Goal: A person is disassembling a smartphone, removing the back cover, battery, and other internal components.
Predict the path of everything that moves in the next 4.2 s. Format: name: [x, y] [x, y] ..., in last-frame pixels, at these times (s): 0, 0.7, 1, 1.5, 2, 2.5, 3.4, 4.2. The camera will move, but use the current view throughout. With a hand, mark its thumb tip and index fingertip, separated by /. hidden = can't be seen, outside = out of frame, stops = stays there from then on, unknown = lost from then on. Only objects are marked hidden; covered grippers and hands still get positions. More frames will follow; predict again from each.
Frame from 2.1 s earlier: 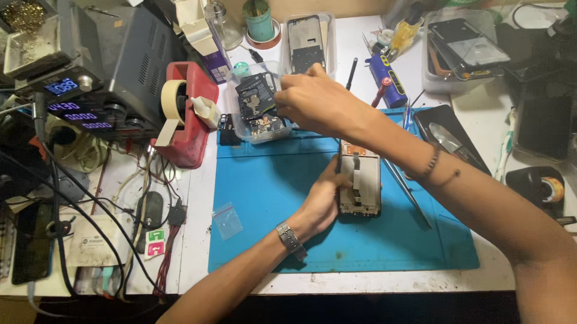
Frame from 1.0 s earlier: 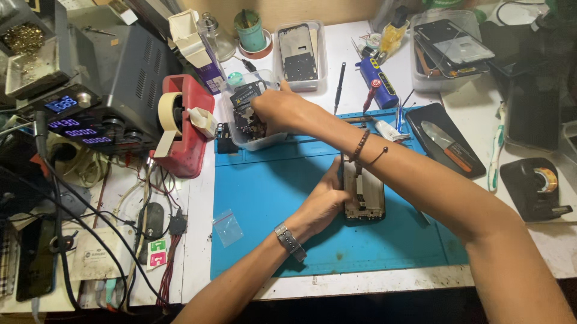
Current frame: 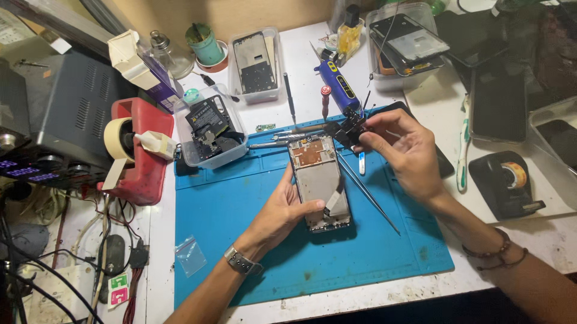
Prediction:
open smartphone frame: [320, 184] [327, 199] [322, 199] [321, 200] [319, 199] [322, 200] [319, 202] [310, 212]
phone motherboard: [348, 132] [333, 147] [351, 146] [339, 155] [357, 137] [356, 135] [351, 130] [342, 140]
left hand: [327, 210]/[309, 152] [334, 211]/[324, 169] [338, 204]/[323, 163] [340, 201]/[323, 160] [333, 203]/[319, 162] [338, 202]/[316, 160] [332, 194]/[318, 162] [277, 166]/[274, 168]
right hand: [362, 135]/[363, 124] [354, 145]/[355, 131] [371, 138]/[371, 128] [360, 152]/[359, 146] [376, 136]/[376, 130] [374, 135]/[370, 131] [371, 134]/[367, 132] [363, 142]/[361, 138]

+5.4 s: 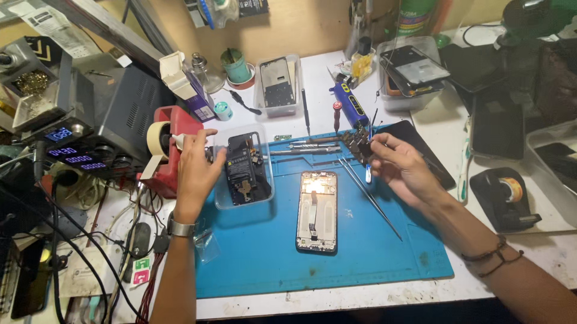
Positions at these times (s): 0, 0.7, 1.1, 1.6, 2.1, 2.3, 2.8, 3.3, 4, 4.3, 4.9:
phone motherboard: [359, 144] [356, 167] [386, 132] [355, 149] [324, 184] [325, 185] [323, 188] [323, 188] [323, 189] [323, 190] [322, 195]
left hand: [222, 152]/[216, 133] [255, 164]/[252, 154] [258, 159]/[258, 158] [249, 149]/[247, 143] [292, 181]/[301, 174] [303, 187]/[313, 181] [309, 193]/[307, 174] [315, 196]/[305, 171] [317, 199]/[311, 176] [318, 199]/[311, 177] [318, 206]/[316, 181]
right hand: [375, 145]/[371, 141] [368, 158]/[366, 158] [396, 135]/[394, 130] [375, 141]/[369, 141] [340, 179]/[338, 175] [345, 178]/[341, 175] [342, 182]/[338, 178] [339, 184]/[337, 180] [341, 180]/[337, 177] [340, 184]/[336, 180] [339, 186]/[337, 183]

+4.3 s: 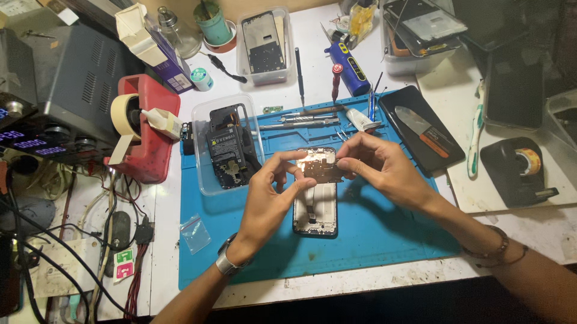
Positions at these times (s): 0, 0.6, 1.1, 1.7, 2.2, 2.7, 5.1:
left hand: [316, 180]/[307, 155] [316, 188]/[314, 159] [318, 191]/[317, 170] [321, 186]/[317, 182] [318, 185]/[315, 172] [315, 179]/[316, 174] [308, 177]/[309, 174]
right hand: [341, 163]/[336, 158] [340, 164]/[337, 161] [337, 167]/[334, 164] [336, 172]/[329, 167] [340, 163]/[335, 157] [336, 168]/[332, 164] unknown

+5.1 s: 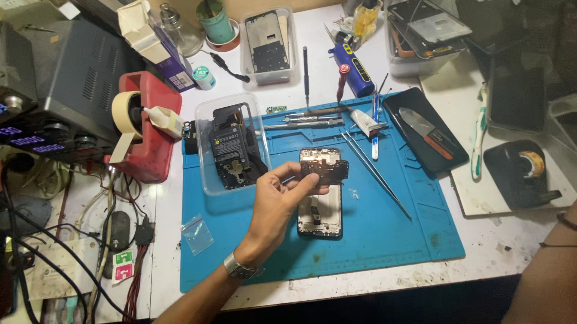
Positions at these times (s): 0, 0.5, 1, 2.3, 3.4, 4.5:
phone motherboard: [325, 172] [329, 172] [329, 176] [334, 179] [332, 178] [327, 174]

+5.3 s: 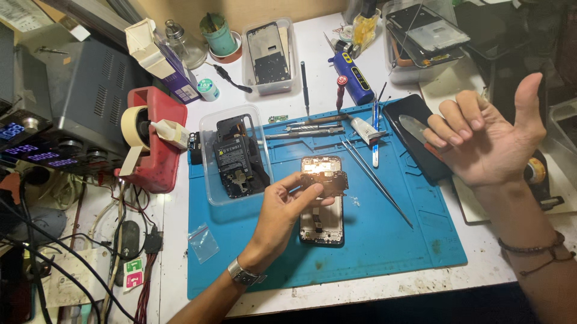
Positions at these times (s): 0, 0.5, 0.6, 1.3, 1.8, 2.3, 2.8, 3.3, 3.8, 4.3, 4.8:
left hand: [322, 187]/[326, 182] [324, 190]/[321, 193] [324, 190]/[322, 193] [323, 190]/[321, 193] [324, 189]/[321, 193] [324, 191]/[324, 192] [324, 190]/[327, 187] [320, 188]/[328, 182] [324, 189]/[323, 186] [319, 188]/[322, 177] [318, 186]/[323, 172]
right hand: [536, 77]/[483, 131] [539, 80]/[484, 133] [548, 79]/[490, 134] [542, 78]/[488, 133] [550, 72]/[493, 128] [543, 76]/[487, 130] [546, 76]/[492, 130] [549, 76]/[493, 128] [551, 73]/[495, 126] [540, 77]/[487, 127] [539, 77]/[486, 129]

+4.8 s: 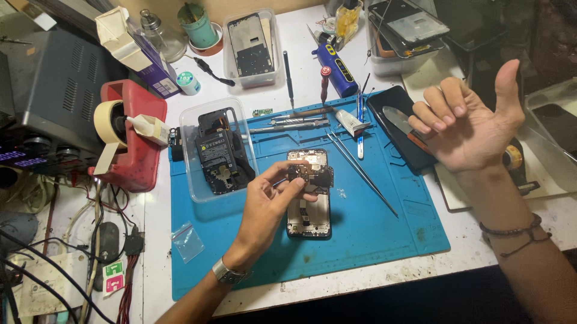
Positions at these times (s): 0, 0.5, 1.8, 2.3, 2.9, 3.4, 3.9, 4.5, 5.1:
phone motherboard: [310, 178] [314, 171] [320, 172] [318, 173] [318, 174] [317, 174] [331, 157] [325, 167] [326, 165]
black phone battery: [215, 151] [215, 151] [215, 151] [215, 151] [215, 151] [215, 151] [217, 150] [219, 150] [128, 129]
left hand: [303, 180]/[308, 166] [305, 184]/[308, 153] [305, 177]/[302, 172] [306, 179]/[305, 175] [310, 181]/[308, 177] [308, 180]/[307, 177] [258, 153]/[261, 130] [213, 168]/[204, 126] [138, 142]/[112, 117]
right hand: [514, 65]/[465, 118] [356, 176]/[353, 153] [344, 180]/[322, 183] [343, 182]/[319, 187] [341, 181]/[318, 187] [340, 181]/[310, 186] [339, 172]/[327, 158] [337, 181]/[327, 164] [338, 181]/[329, 159]

